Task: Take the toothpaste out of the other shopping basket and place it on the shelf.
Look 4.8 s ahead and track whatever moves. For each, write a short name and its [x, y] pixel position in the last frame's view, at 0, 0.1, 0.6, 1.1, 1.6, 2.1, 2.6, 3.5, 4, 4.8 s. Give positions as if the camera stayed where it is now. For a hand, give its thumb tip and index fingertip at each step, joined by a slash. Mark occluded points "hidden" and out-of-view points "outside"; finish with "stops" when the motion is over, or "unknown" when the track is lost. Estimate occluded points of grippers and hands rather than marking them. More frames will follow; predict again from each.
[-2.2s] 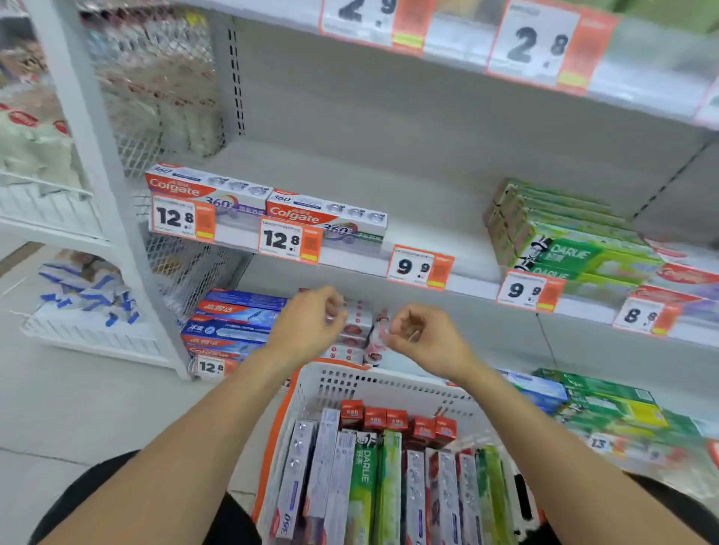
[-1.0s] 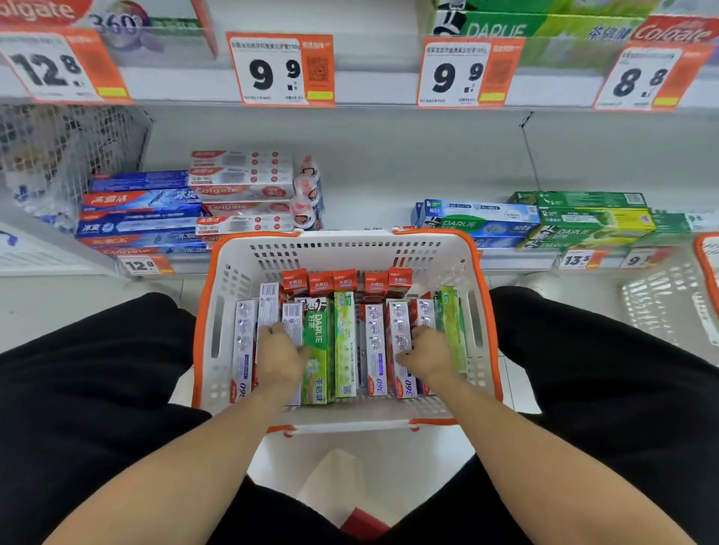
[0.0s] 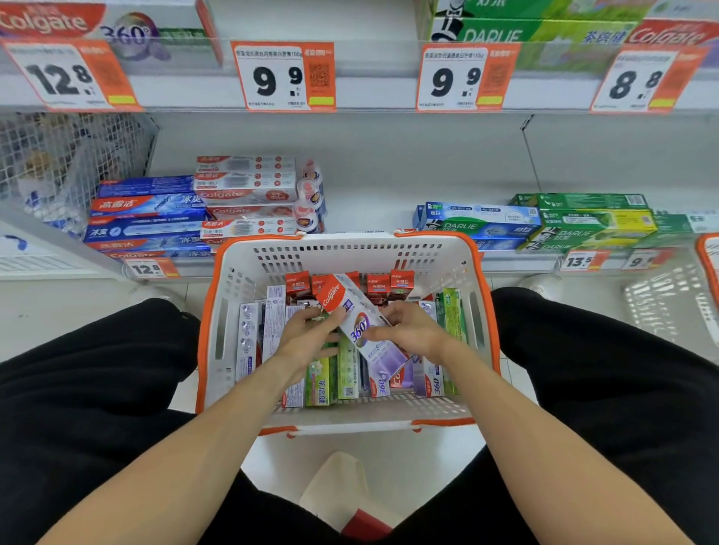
white and purple Colgate 360 toothpaste box: [362, 326] [368, 325] [375, 322] [374, 308] [364, 278] [348, 240] [276, 185] outside outside outside
Colgate 360 toothpaste box with green label: [294, 360] [294, 360] [297, 354] [309, 334] [320, 285] [309, 253] [208, 195] outside outside outside
left hand: [345, 310]/[332, 313] [336, 314]/[316, 317] [317, 365]/[292, 358] [307, 343]/[296, 337] [343, 293]/[340, 276] [339, 252]/[330, 239] [268, 208]/[266, 180] outside outside outside
right hand: [363, 336]/[373, 328] [366, 332]/[384, 324] [372, 328]/[393, 322] [369, 318]/[387, 316] [360, 289]/[373, 286] [349, 265]/[375, 218] [287, 201]/[301, 149] outside outside outside

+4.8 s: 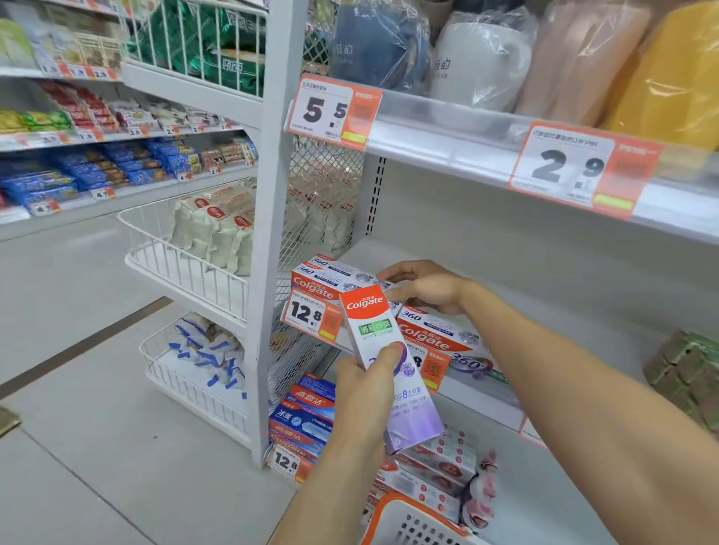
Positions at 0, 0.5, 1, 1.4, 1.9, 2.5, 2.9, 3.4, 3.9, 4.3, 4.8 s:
Colgate 360 toothpaste box with green label: [391, 367] [401, 342] [437, 351] [468, 351] [506, 364] [537, 291] [465, 318] stops
left hand: [403, 346]/[397, 352] [414, 338]/[400, 332] [470, 343]/[430, 336] [465, 333]/[449, 315] [530, 361]/[467, 298] [445, 340]/[416, 299] [407, 324]/[406, 278] [403, 322]/[406, 281] [506, 468]/[505, 446] outside outside
right hand: [384, 296]/[378, 281] [427, 334]/[416, 314] [456, 410]/[449, 356] [526, 390]/[488, 376] [550, 373]/[530, 311] [579, 303]/[601, 293] [504, 338]/[511, 329] [495, 347]/[488, 331] [560, 495]/[571, 497] outside outside

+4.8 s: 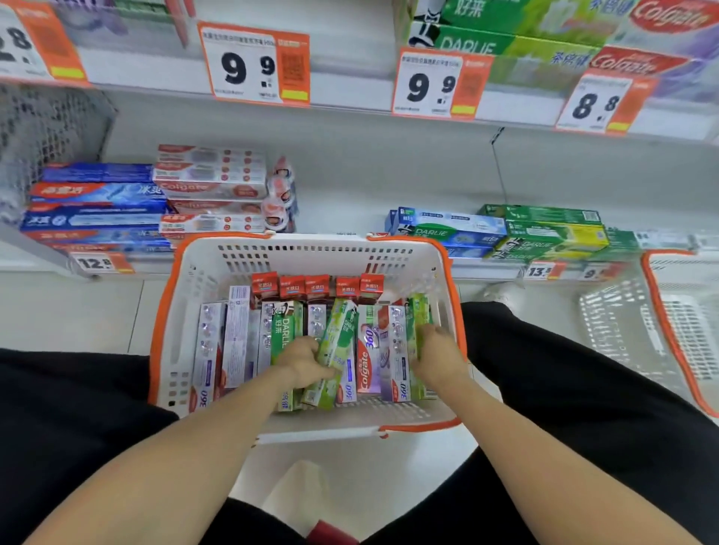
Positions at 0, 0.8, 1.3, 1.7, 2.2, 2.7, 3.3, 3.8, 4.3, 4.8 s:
green Darlie toothpaste box: [420, 343] [420, 278] [400, 111] [343, 99] [365, 134] outside outside outside stops
green Darlie toothpaste box: [333, 353] [367, 294] [321, 131] [268, 137] [287, 147] [325, 118] [333, 70] [351, 77] [328, 42] [414, 66]
left hand: [339, 375]/[326, 364] [380, 318]/[385, 292] [364, 172]/[331, 135] [330, 168]/[328, 140] [350, 182]/[344, 153] [350, 119]/[352, 121] [358, 66]/[335, 22] [374, 64]/[364, 22] [367, 46]/[345, 48] outside/[333, 22]
right hand: [420, 356]/[416, 337] [403, 286]/[395, 289] [364, 146]/[359, 141] [360, 166]/[351, 121] [379, 166]/[377, 134] [499, 4]/outside outside [392, 6]/outside [380, 97]/[340, 116] [464, 129]/[497, 45]

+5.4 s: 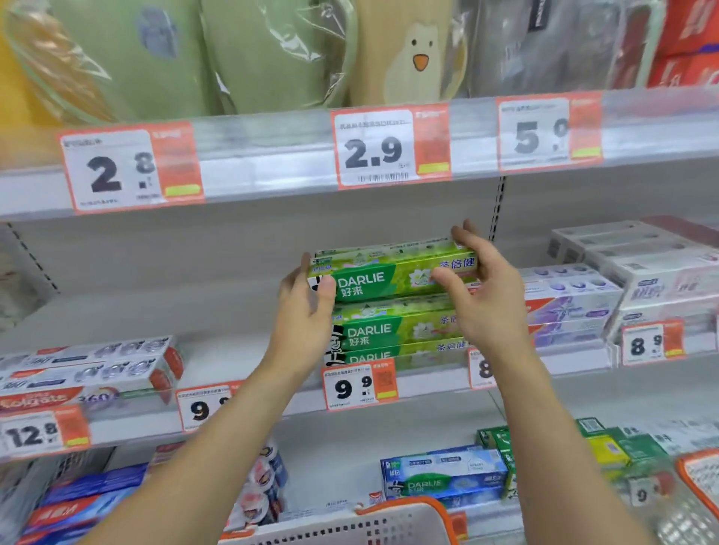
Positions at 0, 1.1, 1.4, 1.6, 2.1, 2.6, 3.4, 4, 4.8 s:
green Darlie toothpaste box: outside outside outside outside outside outside [381, 337] [388, 291] [393, 292]
left hand: [327, 273]/[310, 253] [328, 289]/[319, 273] [278, 434]/[276, 435] outside outside outside [308, 352]/[287, 318] [342, 317]/[315, 276] [337, 318]/[318, 276]
right hand: [435, 270]/[450, 231] [449, 276]/[451, 254] [332, 420]/[334, 415] outside/[319, 541] outside outside [448, 331]/[468, 306] [429, 302]/[448, 256] [435, 308]/[448, 256]

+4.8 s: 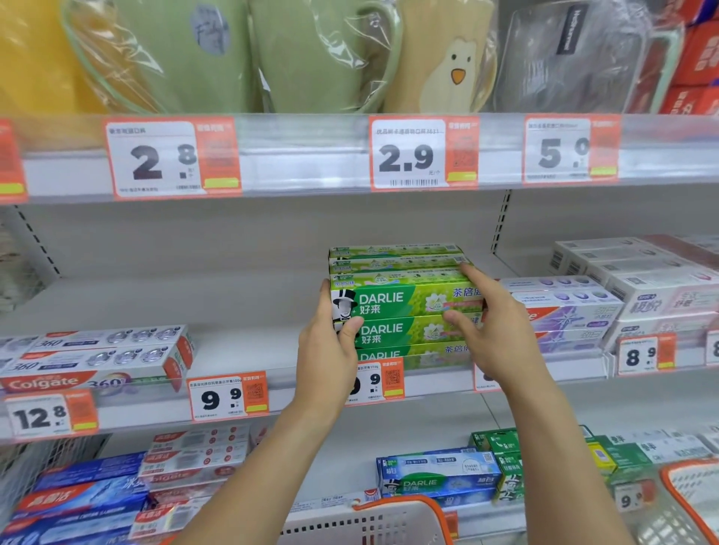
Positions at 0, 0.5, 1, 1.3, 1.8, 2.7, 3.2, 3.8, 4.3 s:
white and purple Colgate 360 toothpaste box: outside outside outside outside outside outside [200, 543] [164, 502] [78, 526]
left hand: [351, 317]/[334, 274] [322, 475]/[323, 468] outside outside outside outside outside/[217, 521] [160, 511]/[184, 475] outside/[130, 489]
right hand: [446, 312]/[461, 262] [367, 428]/[370, 420] outside outside outside outside outside/[232, 492] outside/[231, 466] [132, 406]/[168, 348]

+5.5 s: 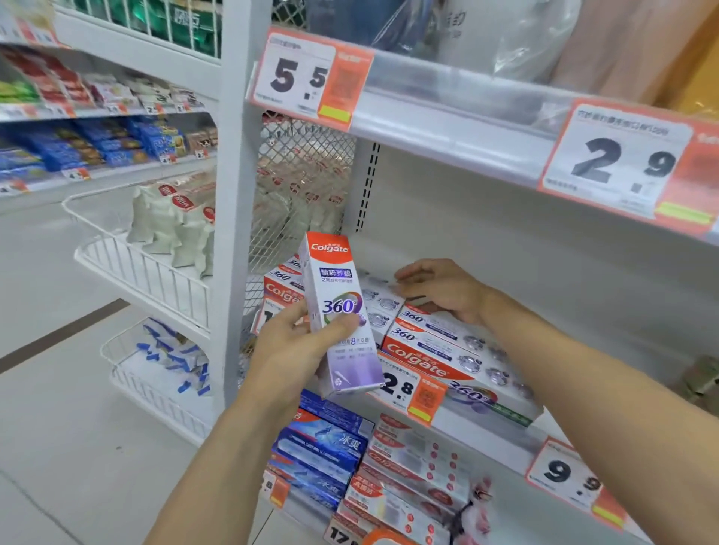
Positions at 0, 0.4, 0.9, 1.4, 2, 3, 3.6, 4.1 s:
white and purple Colgate 360 toothpaste box: [376, 290] hidden hidden hidden [362, 271] stops
white and purple Colgate 360 toothpaste box: [340, 312] [361, 294] [392, 293] [419, 299] [433, 344] [368, 261] [364, 259] [382, 266]
left hand: [359, 319]/[344, 301] [374, 303]/[359, 288] [422, 277]/[376, 275] [396, 283]/[390, 281] [428, 317]/[428, 286] [399, 320]/[378, 294] [397, 321]/[380, 293] [479, 367]/[475, 371]
right hand: [393, 293]/[394, 282] [395, 273]/[387, 273] [403, 334]/[405, 285] [460, 342]/[449, 299] [459, 283]/[452, 211] [401, 281]/[403, 271] [401, 282]/[395, 270] [519, 410]/[522, 399]

